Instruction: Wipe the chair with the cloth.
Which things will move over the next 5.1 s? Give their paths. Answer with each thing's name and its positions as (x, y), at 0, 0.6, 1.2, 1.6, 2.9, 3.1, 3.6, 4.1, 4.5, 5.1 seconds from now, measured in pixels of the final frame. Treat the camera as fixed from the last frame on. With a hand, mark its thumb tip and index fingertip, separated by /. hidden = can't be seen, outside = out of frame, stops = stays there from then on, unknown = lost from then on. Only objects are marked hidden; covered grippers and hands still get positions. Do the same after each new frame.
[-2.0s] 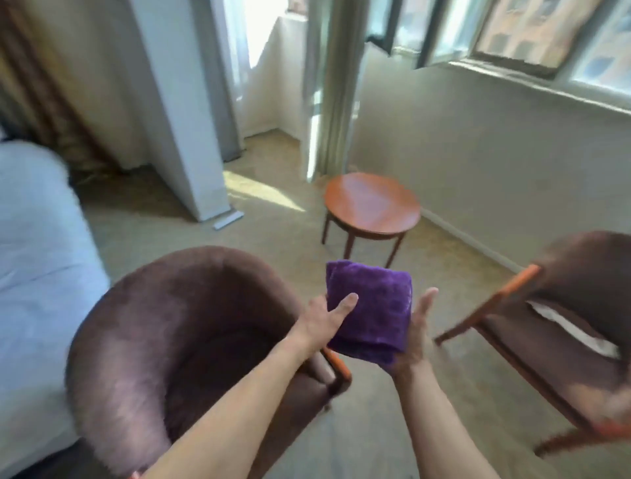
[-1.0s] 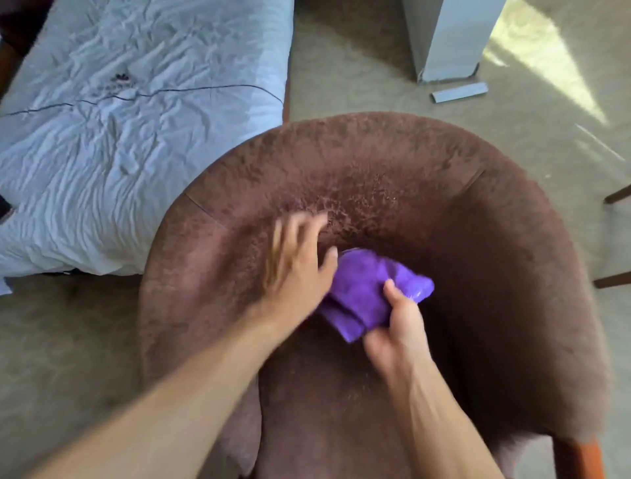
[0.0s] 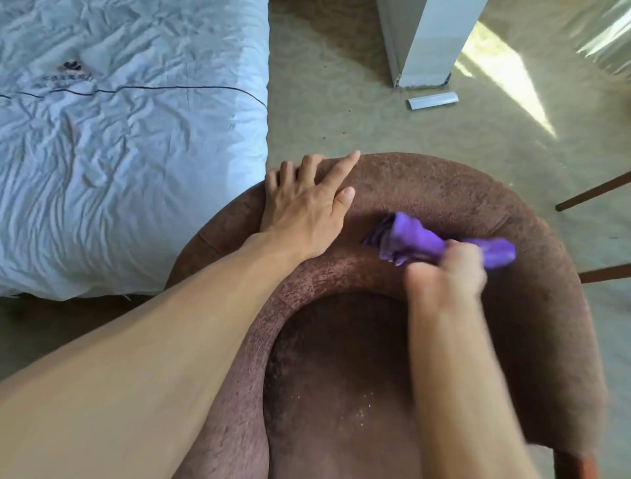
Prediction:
purple cloth: (429, 246) (265, 380) (367, 271) (351, 265) (377, 319) (393, 320) (309, 364) (303, 366) (391, 324) (386, 380)
left hand: (347, 186)/(353, 148) (251, 310)/(268, 262) (228, 375)/(237, 342) (230, 373)/(239, 342) (305, 345)/(309, 318) (304, 346)/(309, 319) (306, 325)/(311, 320) (306, 323)/(306, 316) (309, 324)/(311, 316) (301, 365)/(299, 345)
right hand: (437, 234)/(438, 228) (256, 417)/(250, 398) (394, 274)/(368, 275) (324, 276)/(326, 264) (391, 354)/(375, 322) (404, 354)/(397, 321) (324, 388)/(311, 364) (319, 386)/(306, 369) (381, 348)/(387, 327) (373, 408)/(378, 388)

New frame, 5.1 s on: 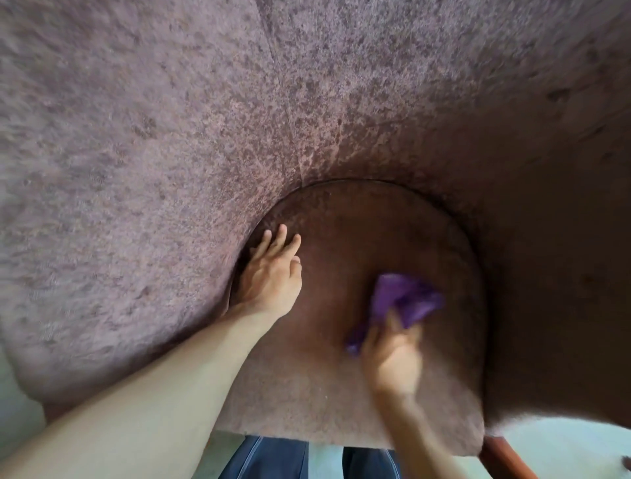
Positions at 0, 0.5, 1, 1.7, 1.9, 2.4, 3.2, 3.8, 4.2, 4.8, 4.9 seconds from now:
purple cloth: (399, 302) (430, 319) (427, 317) (290, 283) (275, 301) (317, 335) (416, 302) (378, 259) (413, 206) (413, 212) (437, 227)
left hand: (292, 256)/(295, 233) (275, 276)/(283, 251) (283, 257)/(283, 259) (278, 201)/(262, 219) (279, 209)/(276, 232) (290, 230)/(271, 244) (293, 236)/(271, 240) (292, 238)/(273, 241) (291, 238)/(272, 242) (286, 225)/(283, 241) (285, 228)/(279, 242)
right hand: (375, 330)/(386, 309) (412, 350)/(422, 325) (412, 351)/(421, 320) (282, 321)/(279, 288) (292, 336)/(272, 294) (303, 369)/(300, 336) (400, 330)/(418, 305) (354, 277)/(368, 259) (399, 230)/(418, 207) (399, 230)/(417, 202) (424, 241)/(443, 224)

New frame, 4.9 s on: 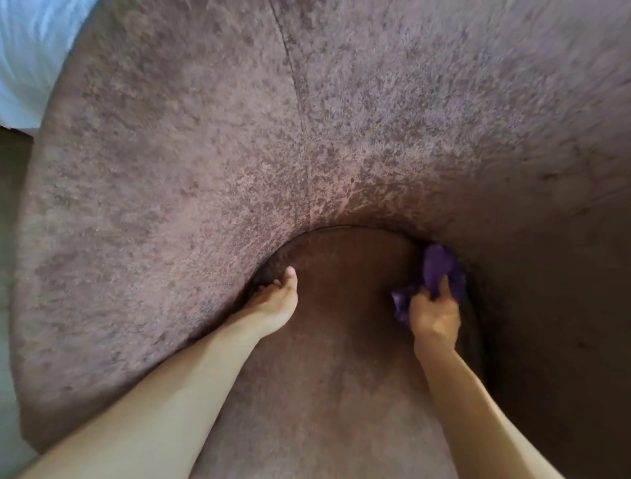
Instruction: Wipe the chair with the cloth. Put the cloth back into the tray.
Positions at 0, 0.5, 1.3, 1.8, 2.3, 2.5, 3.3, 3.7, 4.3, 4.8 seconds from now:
purple cloth: (437, 276) (388, 200) (303, 78) outside hidden hidden hidden hidden hidden hidden
left hand: (291, 268)/(282, 280) (278, 254)/(277, 268) outside/(291, 75) outside/(266, 126) unknown
right hand: (424, 288)/(443, 272) (373, 209)/(393, 207) (272, 70)/(248, 54) (616, 6)/outside unknown

